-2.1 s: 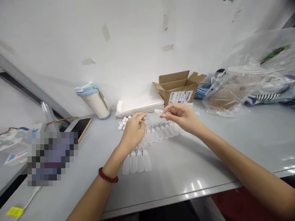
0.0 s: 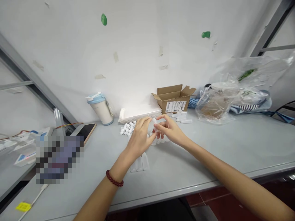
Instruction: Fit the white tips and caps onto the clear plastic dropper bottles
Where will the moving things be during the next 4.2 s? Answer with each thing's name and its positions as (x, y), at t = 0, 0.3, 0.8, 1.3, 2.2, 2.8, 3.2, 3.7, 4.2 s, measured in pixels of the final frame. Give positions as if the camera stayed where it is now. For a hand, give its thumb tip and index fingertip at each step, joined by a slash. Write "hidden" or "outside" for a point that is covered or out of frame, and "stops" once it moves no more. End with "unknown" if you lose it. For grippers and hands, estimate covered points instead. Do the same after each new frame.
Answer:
clear plastic dropper bottle: (155, 122) (152, 127) (151, 151) (151, 161) stops
small white dropper tip: (154, 118) (151, 122) (149, 142) (149, 151) stops
left hand: (155, 131)/(155, 119) (155, 133)/(156, 122) (152, 157)/(151, 140) (152, 170)/(153, 152) (148, 151)/(148, 140) (146, 124)/(150, 125) (142, 123)/(145, 123) (141, 121)/(145, 120) (141, 125)/(147, 118)
right hand: (154, 124)/(156, 121) (152, 128)/(153, 125) (154, 144)/(153, 146) (163, 148)/(160, 153) (157, 158)/(160, 161) (176, 114)/(173, 115) (186, 117)/(179, 115) (191, 121)/(185, 119) (191, 124)/(185, 121)

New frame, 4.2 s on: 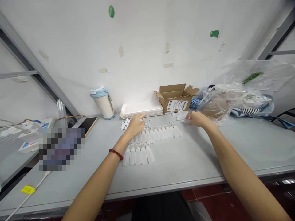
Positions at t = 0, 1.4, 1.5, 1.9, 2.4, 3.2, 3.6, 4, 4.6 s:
clear plastic dropper bottle: (186, 120) (159, 122) (159, 121) (159, 120) (157, 122) (160, 138) (159, 161) (157, 156) (155, 155)
small white dropper tip: (147, 116) (157, 118) (158, 116) (159, 117) (157, 117) (158, 130) (158, 151) (156, 147) (153, 145)
left hand: (142, 121)/(148, 115) (156, 125)/(161, 118) (157, 126)/(161, 118) (157, 127)/(162, 122) (159, 127)/(161, 119) (163, 146)/(164, 134) (161, 170)/(160, 160) (157, 163)/(158, 153) (145, 133)/(148, 131)
right hand: (191, 123)/(186, 120) (160, 124)/(161, 127) (160, 124)/(159, 123) (159, 124)/(156, 118) (158, 123)/(157, 120) (162, 138)/(161, 140) (164, 157)/(166, 160) (164, 159)/(165, 160) (172, 143)/(171, 146)

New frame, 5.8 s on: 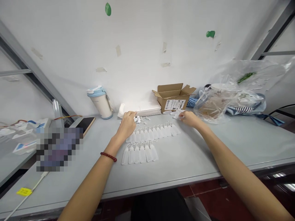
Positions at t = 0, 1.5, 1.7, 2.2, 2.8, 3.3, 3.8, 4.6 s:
clear plastic dropper bottle: (177, 116) (155, 120) (156, 119) (157, 118) (156, 119) (155, 123) (163, 145) (159, 150)
small white dropper tip: (136, 114) (151, 117) (153, 116) (155, 114) (155, 113) (156, 117) (161, 137) (158, 141)
left hand: (131, 120)/(139, 113) (144, 124)/(155, 118) (144, 125)/(156, 119) (145, 127)/(158, 123) (152, 126)/(159, 118) (158, 129)/(159, 120) (165, 152)/(164, 143) (163, 156)/(159, 148)
right hand: (182, 119)/(179, 118) (158, 123)/(155, 121) (158, 123)/(154, 118) (158, 123)/(156, 116) (157, 123)/(158, 117) (156, 125)/(158, 120) (168, 136)/(166, 142) (165, 147)/(166, 152)

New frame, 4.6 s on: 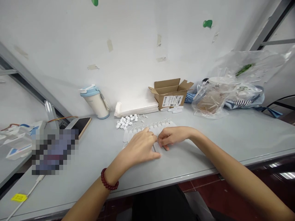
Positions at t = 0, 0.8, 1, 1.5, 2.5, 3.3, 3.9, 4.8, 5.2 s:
clear plastic dropper bottle: hidden hidden hidden (172, 110) (176, 110) (172, 111) (153, 121) (149, 121) (149, 120)
small white dropper tip: hidden hidden hidden hidden (136, 111) (143, 116) (149, 121) (145, 119) (146, 118)
left hand: (160, 154)/(156, 146) (143, 123)/(146, 126) (136, 121)/(141, 122) (136, 123)/(144, 124) (133, 115)/(138, 112) (143, 115)/(142, 114) (149, 120)/(150, 118) (148, 118)/(147, 118) (148, 117)/(149, 120)
right hand: (163, 145)/(164, 150) (160, 142)/(164, 145) (163, 120)/(163, 124) (172, 110)/(168, 110) (181, 112)/(175, 109) (172, 113)/(170, 111) (154, 123)/(151, 120) (151, 126)/(147, 119) (151, 124)/(147, 118)

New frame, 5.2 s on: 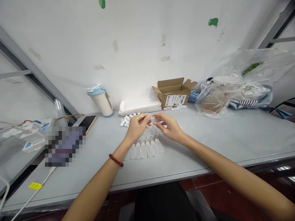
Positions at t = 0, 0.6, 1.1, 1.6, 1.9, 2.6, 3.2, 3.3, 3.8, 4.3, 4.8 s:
clear plastic dropper bottle: (153, 119) (155, 121) (158, 122) (163, 135) (166, 148) (163, 145) stops
clear plastic dropper bottle: hidden hidden hidden hidden hidden hidden hidden hidden (174, 110) (173, 109) (160, 114)
small white dropper tip: (150, 117) (153, 118) (157, 116) (162, 127) (164, 139) (162, 138) stops
small white dropper tip: hidden hidden hidden hidden hidden hidden hidden hidden hidden (148, 114) (153, 117)
left hand: (151, 116)/(152, 119) (155, 119)/(155, 122) (160, 127)/(161, 117) (167, 141)/(166, 131) (173, 160)/(169, 147) (169, 154)/(162, 142) (148, 121)/(149, 123) (143, 119)/(146, 120) (140, 123)/(148, 121) (139, 124)/(149, 119) (143, 123)/(155, 121)
right hand: (155, 123)/(151, 117) (153, 123)/(152, 118) (156, 117)/(155, 118) (162, 132)/(164, 134) (170, 146)/(174, 148) (166, 147)/(172, 148) (169, 108)/(170, 111) (175, 108)/(172, 108) (179, 112)/(172, 109) (177, 112)/(172, 108) (166, 115)/(160, 110)

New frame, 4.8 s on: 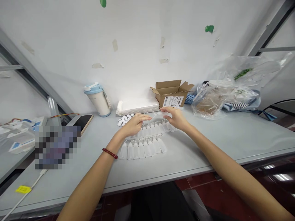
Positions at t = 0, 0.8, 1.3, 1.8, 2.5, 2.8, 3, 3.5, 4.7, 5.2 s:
clear plastic dropper bottle: (158, 115) (154, 117) (155, 117) (156, 118) (157, 124) (163, 133) (169, 143) (166, 145) stops
small white dropper tip: (151, 117) (150, 117) (154, 112) (155, 110) (157, 118) (162, 125) (167, 135) (165, 137) (163, 137) (163, 137)
left hand: (141, 123)/(153, 121) (144, 121)/(152, 119) (151, 120)/(155, 115) (158, 126)/(158, 115) (161, 130)/(162, 117) (168, 139)/(168, 125) (175, 153)/(174, 138) (173, 154)/(170, 143) (142, 118)/(143, 118) (138, 118)/(140, 119)
right hand: (164, 116)/(158, 110) (159, 120)/(152, 115) (156, 121)/(153, 114) (157, 118)/(153, 114) (158, 120)/(153, 124) (165, 128)/(161, 132) (171, 138)/(174, 143) (171, 144)/(173, 145) (170, 111)/(165, 108) (170, 111)/(166, 110)

